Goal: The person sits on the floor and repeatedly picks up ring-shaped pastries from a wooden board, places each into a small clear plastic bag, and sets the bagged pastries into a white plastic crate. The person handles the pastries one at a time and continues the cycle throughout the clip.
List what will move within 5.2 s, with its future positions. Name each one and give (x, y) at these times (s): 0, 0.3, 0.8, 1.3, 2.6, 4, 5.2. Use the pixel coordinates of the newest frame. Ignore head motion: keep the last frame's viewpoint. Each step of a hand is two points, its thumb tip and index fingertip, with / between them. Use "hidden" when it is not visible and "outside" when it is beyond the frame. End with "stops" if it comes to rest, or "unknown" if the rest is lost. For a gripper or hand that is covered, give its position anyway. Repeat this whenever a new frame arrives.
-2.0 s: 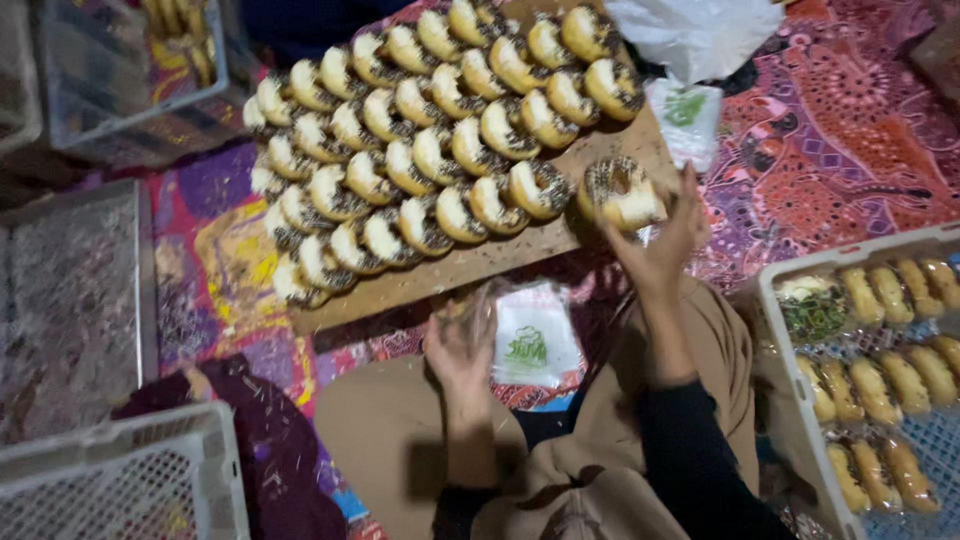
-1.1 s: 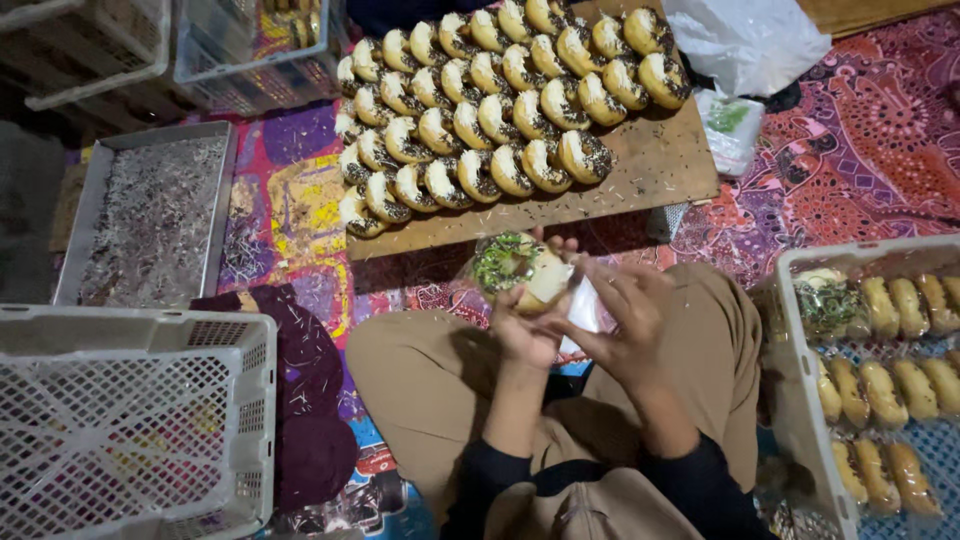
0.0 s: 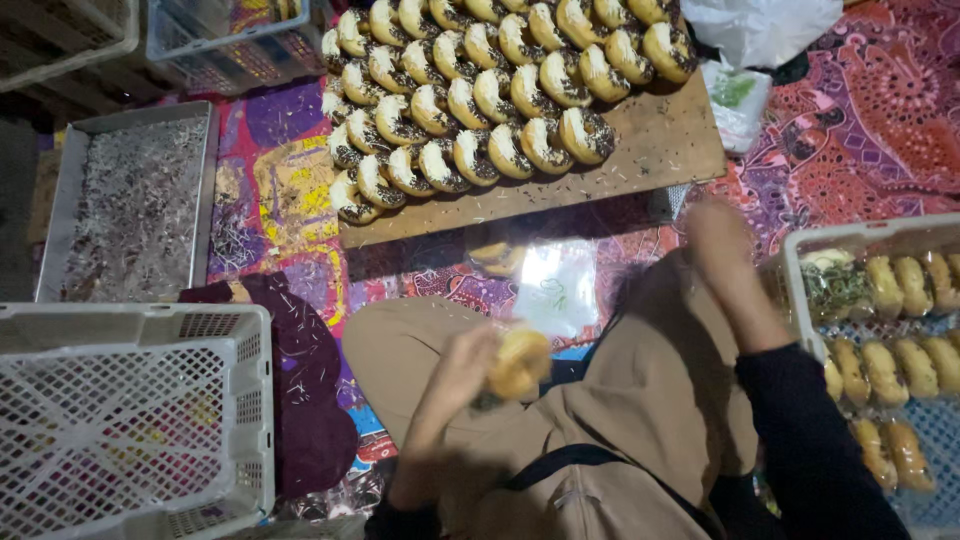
ring pastry with sprinkles: (518, 363) (515, 306) (474, 370) (431, 326) (487, 246) stops
ring pastry with sprinkles: (586, 135) (586, 135) (586, 135) (586, 135) (586, 135) (590, 228) (573, 378)
small clear plastic bag: (514, 360) (513, 305) (472, 364) (432, 328) (487, 246) stops
small clear plastic bag: hidden hidden (553, 290) (553, 290) (604, 271) (497, 261) (571, 371)
left hand: (502, 337)/(517, 328) (517, 346)/(474, 308) (428, 323)/(438, 336) (416, 352)/(414, 346) (611, 297)/(618, 276) (458, 243)/(483, 225) (557, 339)/(566, 325)
right hand: (624, 274)/(625, 242) (516, 333)/(521, 271) (496, 312)/(497, 329) (459, 335)/(468, 330) (593, 297)/(590, 274) (584, 265)/(667, 179) (550, 317)/(551, 291)

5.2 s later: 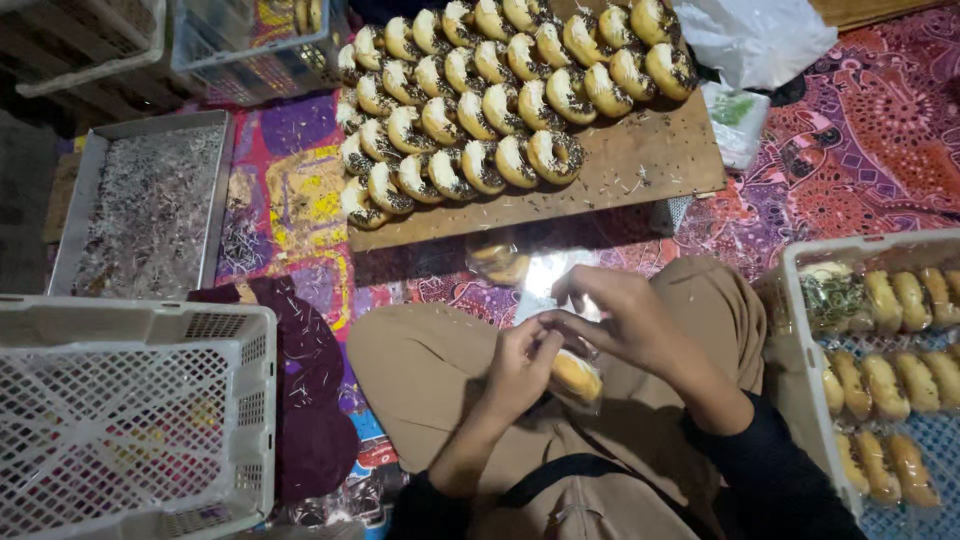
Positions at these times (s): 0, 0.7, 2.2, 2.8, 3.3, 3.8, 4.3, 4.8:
ring pastry with sprinkles: (574, 375) (472, 293) (426, 332) (492, 265) (498, 264) hidden hidden hidden
stack of bagged pastries: (498, 261) (498, 261) (498, 261) (498, 261) (494, 272) (435, 420) (443, 420) (544, 362)
small clear plastic bag: (573, 370) (470, 293) (428, 335) (493, 266) (499, 264) hidden hidden hidden
left hand: (559, 340)/(568, 327) (463, 312)/(451, 282) (413, 352)/(409, 362) (482, 243)/(486, 254) (488, 263)/(488, 262) (449, 383)/(442, 361) (441, 410)/(425, 376) (538, 427)/(495, 331)
right hand: (553, 315)/(555, 289) (569, 299)/(581, 245) (456, 330)/(463, 337) (509, 250)/(521, 255) (506, 273)/(526, 261) (459, 466)/(427, 370) (461, 464)/(442, 376) (513, 422)/(508, 331)

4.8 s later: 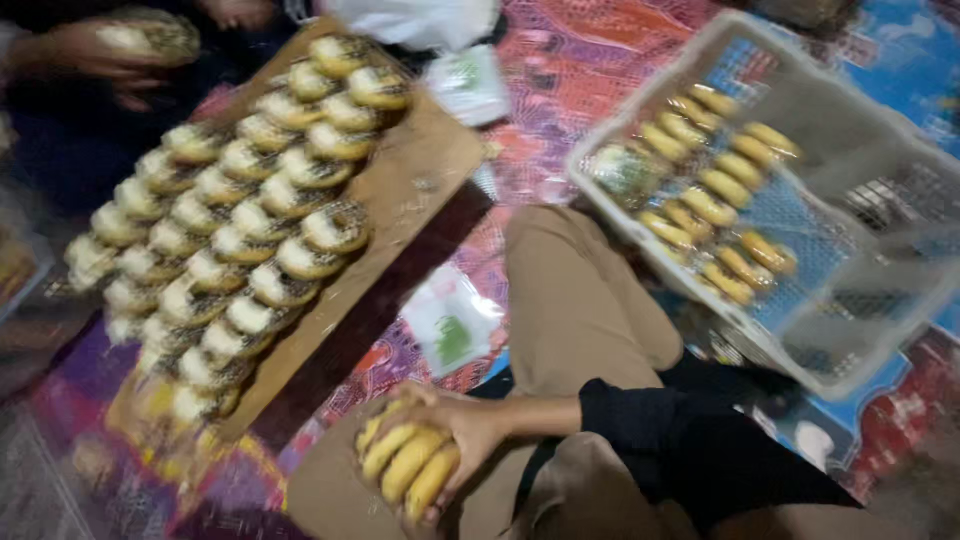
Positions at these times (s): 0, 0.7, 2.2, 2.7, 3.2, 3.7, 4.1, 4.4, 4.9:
ring pastry with sprinkles: (336, 228) (336, 228) (336, 228) (336, 228) (336, 228) (336, 228) (329, 221) (366, 196) (377, 340)
stack of bagged pastries: (406, 457) (817, 204) (791, 221) (744, 262) stops
small clear plastic bag: (451, 321) (451, 321) (451, 321) (451, 321) (440, 336) (410, 333) (320, 374) (336, 367) (359, 344)
left hand: (457, 499)/(371, 435) (426, 384)/(422, 363) (390, 404)/(401, 396) (432, 409)/(430, 398) (426, 405)/(405, 397) (380, 371)/(341, 342) (283, 398)/(288, 378) (300, 382)/(310, 358) (324, 365)/(326, 337)
right hand: (442, 505)/(377, 433) (790, 244)/(803, 196) (764, 219)/(813, 192) (506, 300)/(498, 278) (437, 329)/(440, 326) (433, 314)/(419, 267) (325, 244)/(346, 167) (369, 223)/(387, 169) (395, 366)/(372, 320)

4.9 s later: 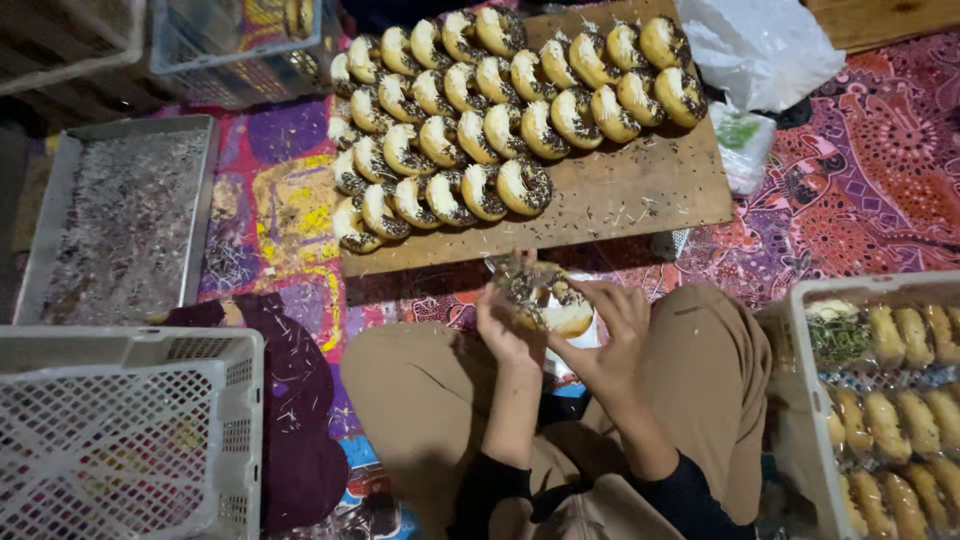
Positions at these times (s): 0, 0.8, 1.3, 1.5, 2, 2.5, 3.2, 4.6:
ring pastry with sprinkles: (549, 303) (524, 306) (534, 318) (592, 432) (571, 421) (516, 356) (416, 366) (470, 303)
small clear plastic bag: (522, 293) (492, 304) (535, 319) (588, 426) (574, 421) (513, 357) (419, 368) (470, 303)
small clear plastic bag: hidden hidden hidden hidden hidden hidden (546, 327) (548, 305)
left hand: (486, 286)/(503, 266) (469, 301)/(482, 239) (503, 298)/(529, 288) (581, 382)/(582, 362) (554, 394)/(544, 397) (474, 362)/(469, 336) (393, 373)/(388, 395) (512, 299)/(503, 259)
right hand: (557, 337)/(580, 289) (528, 345)/(561, 279) (568, 362)/(562, 351) (564, 371)/(564, 350) (596, 363)/(578, 341) (500, 373)/(515, 296) (459, 363)/(456, 369) (542, 326)/(557, 277)

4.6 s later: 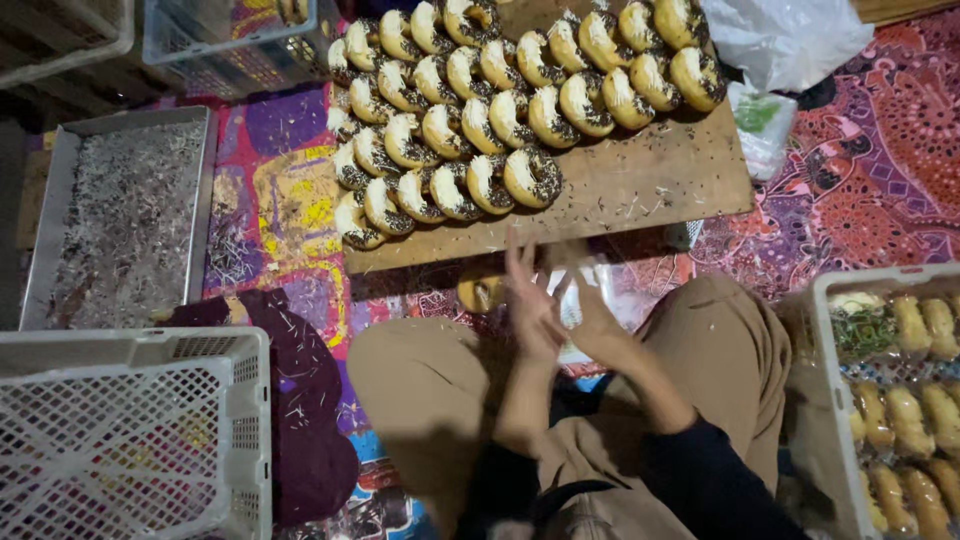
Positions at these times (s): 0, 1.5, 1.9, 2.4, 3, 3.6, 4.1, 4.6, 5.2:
ring pastry with sprinkles: (533, 177) (460, 295) (564, 424) (520, 375) (476, 393) (440, 347) (468, 281) stops
small clear plastic bag: (558, 293) (466, 306) (559, 415) (517, 371) (475, 383) (441, 345) (468, 281) stops
small clear plastic bag: hidden hidden hidden hidden (570, 319) (570, 319) (568, 310) (561, 305) (411, 307)
left hand: (520, 288)/(510, 246) (430, 297)/(444, 256) (543, 365)/(547, 357) (496, 359)/(501, 354) (436, 351)/(443, 341) (400, 322)/(399, 320) (440, 290)/(437, 294) (544, 292)/(528, 274) (382, 284)/(387, 279)
right hand: (551, 312)/(566, 262) (499, 335)/(507, 293) (534, 364)/(525, 335) (609, 243)/(603, 233) (485, 391)/(490, 303) (471, 299)/(467, 304) (573, 299)/(570, 279) (573, 303)/(574, 304) (480, 214)/(536, 190)

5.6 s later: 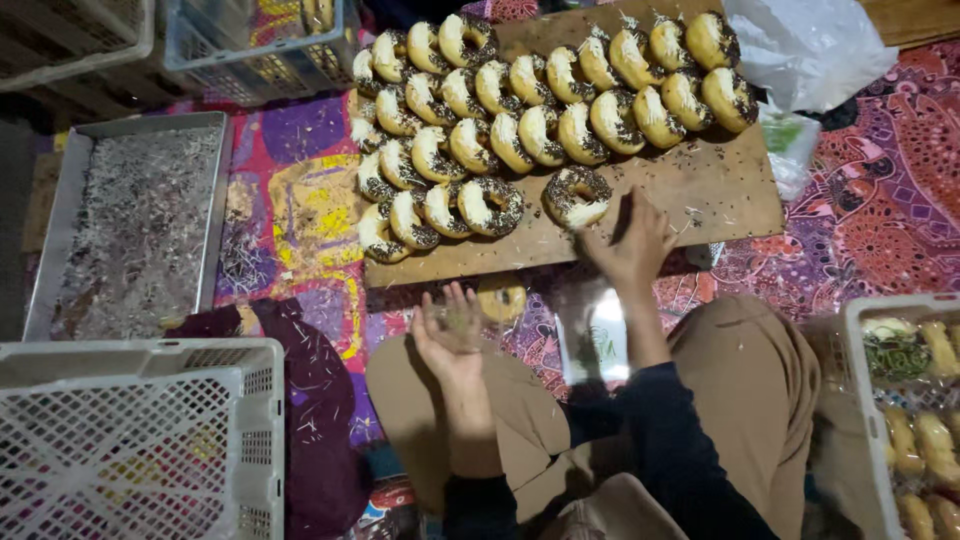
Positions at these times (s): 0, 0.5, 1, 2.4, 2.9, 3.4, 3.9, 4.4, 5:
ring pastry with sprinkles: (578, 198) (578, 198) (578, 198) (583, 203) (509, 320) (505, 348) (504, 336) (613, 434) (528, 402)
small clear plastic bag: (454, 320) (479, 315) (503, 323) (465, 311) (494, 321) (501, 352) (511, 345) (608, 426) (528, 401)
left hand: (416, 309)/(425, 297) (444, 308)/(459, 290) (464, 315)/(468, 283) (422, 304)/(437, 287) (447, 320)/(455, 271) (481, 399)/(489, 300) (487, 338)/(505, 293) (585, 380)/(589, 367) (509, 379)/(517, 369)
right hand: (580, 230)/(637, 187) (551, 328)/(558, 309) (543, 356)/(537, 347) (554, 221)/(617, 168) (513, 357)/(568, 256) (507, 382)/(574, 287) (538, 391)/(560, 328) (588, 375)/(585, 346) (735, 259)/(729, 250)

